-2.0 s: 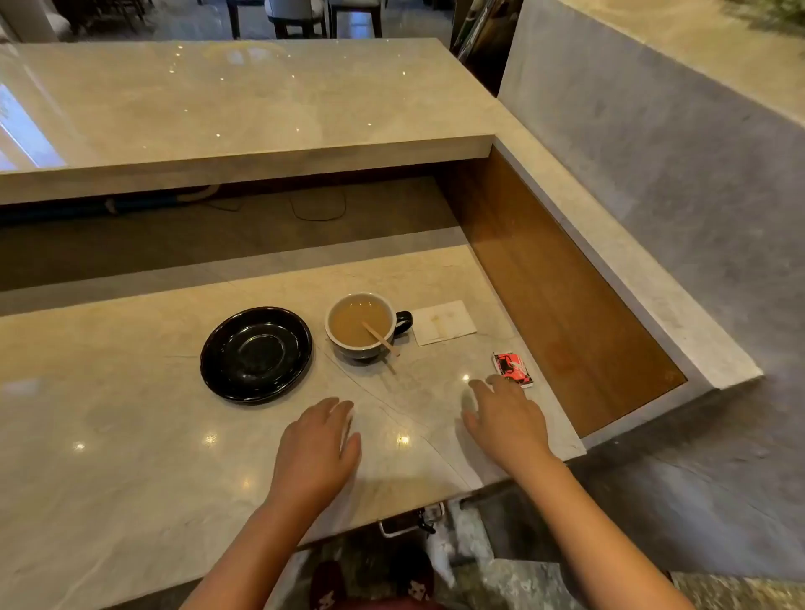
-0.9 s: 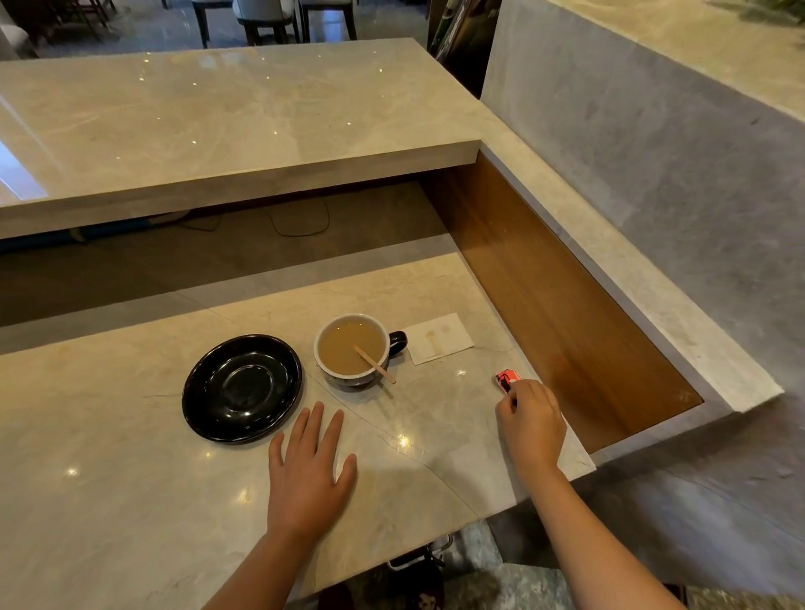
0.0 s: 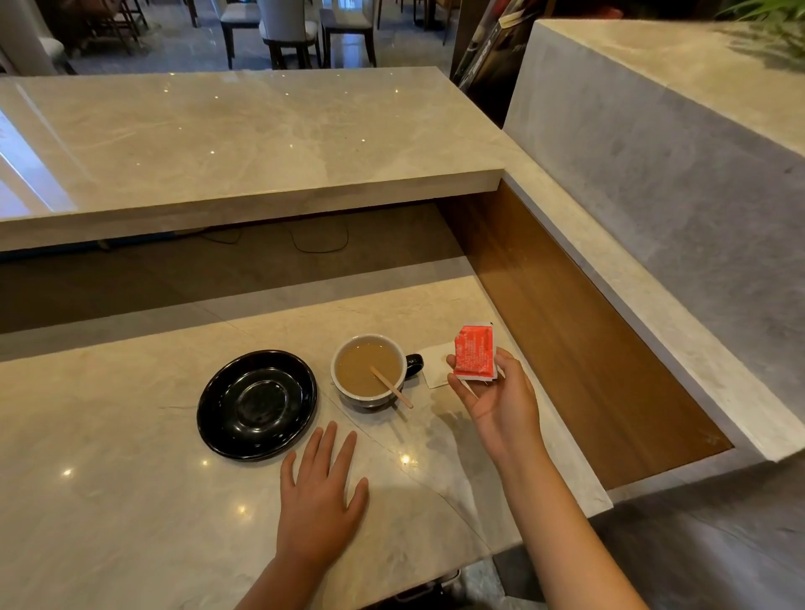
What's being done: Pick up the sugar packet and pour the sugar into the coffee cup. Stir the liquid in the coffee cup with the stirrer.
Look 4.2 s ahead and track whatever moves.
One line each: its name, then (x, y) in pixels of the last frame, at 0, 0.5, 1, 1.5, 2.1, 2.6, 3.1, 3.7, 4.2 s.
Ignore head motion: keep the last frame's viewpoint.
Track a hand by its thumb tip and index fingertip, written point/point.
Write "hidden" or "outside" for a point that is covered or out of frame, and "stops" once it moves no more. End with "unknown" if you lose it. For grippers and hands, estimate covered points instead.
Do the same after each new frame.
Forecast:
red sugar packet: (474, 352) (415, 345) (394, 339) (407, 330) (457, 331) (499, 378) (525, 396) (517, 400) (518, 404)
right hand: (488, 352)/(472, 341) (416, 351)/(415, 340) (395, 340)/(393, 327) (417, 335)/(410, 331) (462, 335)/(462, 326) (513, 386)/(513, 382) (526, 410)/(530, 412) (498, 420)/(502, 420) (407, 426)/(402, 384)

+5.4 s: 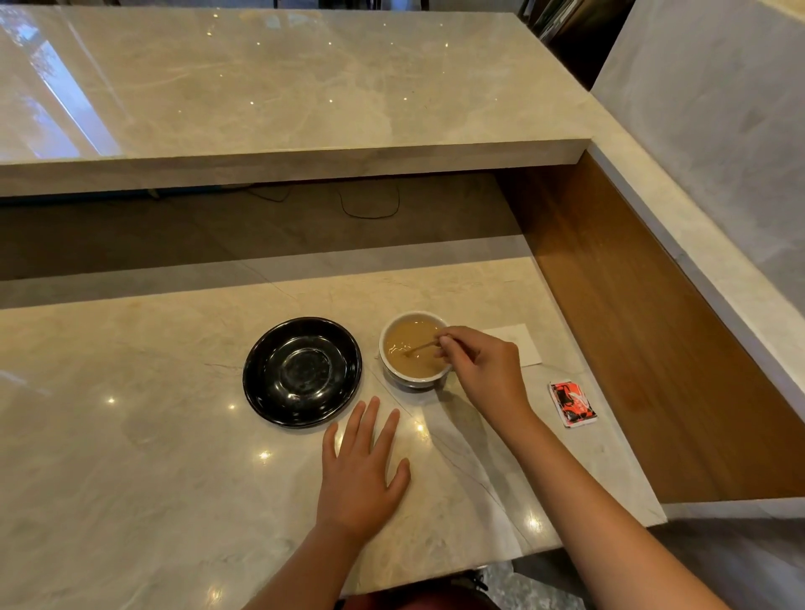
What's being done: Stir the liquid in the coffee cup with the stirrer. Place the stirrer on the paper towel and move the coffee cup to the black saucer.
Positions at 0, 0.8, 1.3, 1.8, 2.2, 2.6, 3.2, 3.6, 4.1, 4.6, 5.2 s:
wooden stirrer: (425, 346) (437, 356) (451, 325) (425, 343) (451, 329) (455, 354) (456, 335) (466, 355) (496, 353) (526, 349) (508, 369)
right hand: (447, 339)/(436, 334) (456, 343)/(447, 345) (472, 314)/(463, 317) (447, 328)/(435, 332) (472, 319)/(463, 323) (480, 340)/(467, 347) (478, 327)/(468, 332) (501, 343)/(486, 349) (558, 350)/(545, 347) (560, 370)/(550, 357) (535, 427)/(522, 409)

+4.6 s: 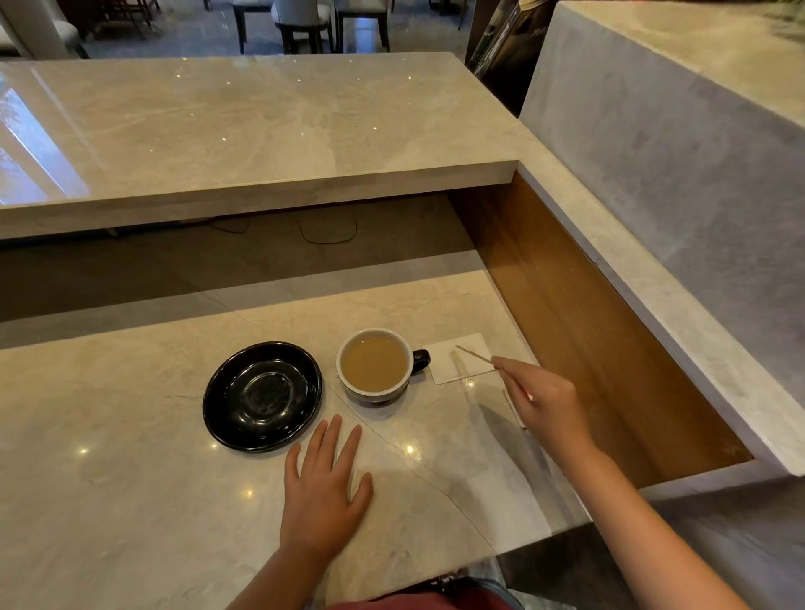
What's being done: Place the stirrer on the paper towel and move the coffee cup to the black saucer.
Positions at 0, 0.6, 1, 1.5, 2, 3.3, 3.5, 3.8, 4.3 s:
wooden stirrer: (478, 356) (466, 377) (464, 370) stops
black coffee cup with white rim: (375, 365) (375, 365) (375, 365) (375, 365) (369, 366) (250, 373) (241, 379) (239, 379) (248, 382)
right hand: (503, 373)/(494, 361) (489, 430)/(478, 414) (480, 433)/(475, 421) (383, 386)/(381, 342) (370, 405)/(344, 331) (243, 413)/(221, 342) (238, 418)/(212, 350) (238, 416)/(210, 351) (251, 417)/(216, 352)

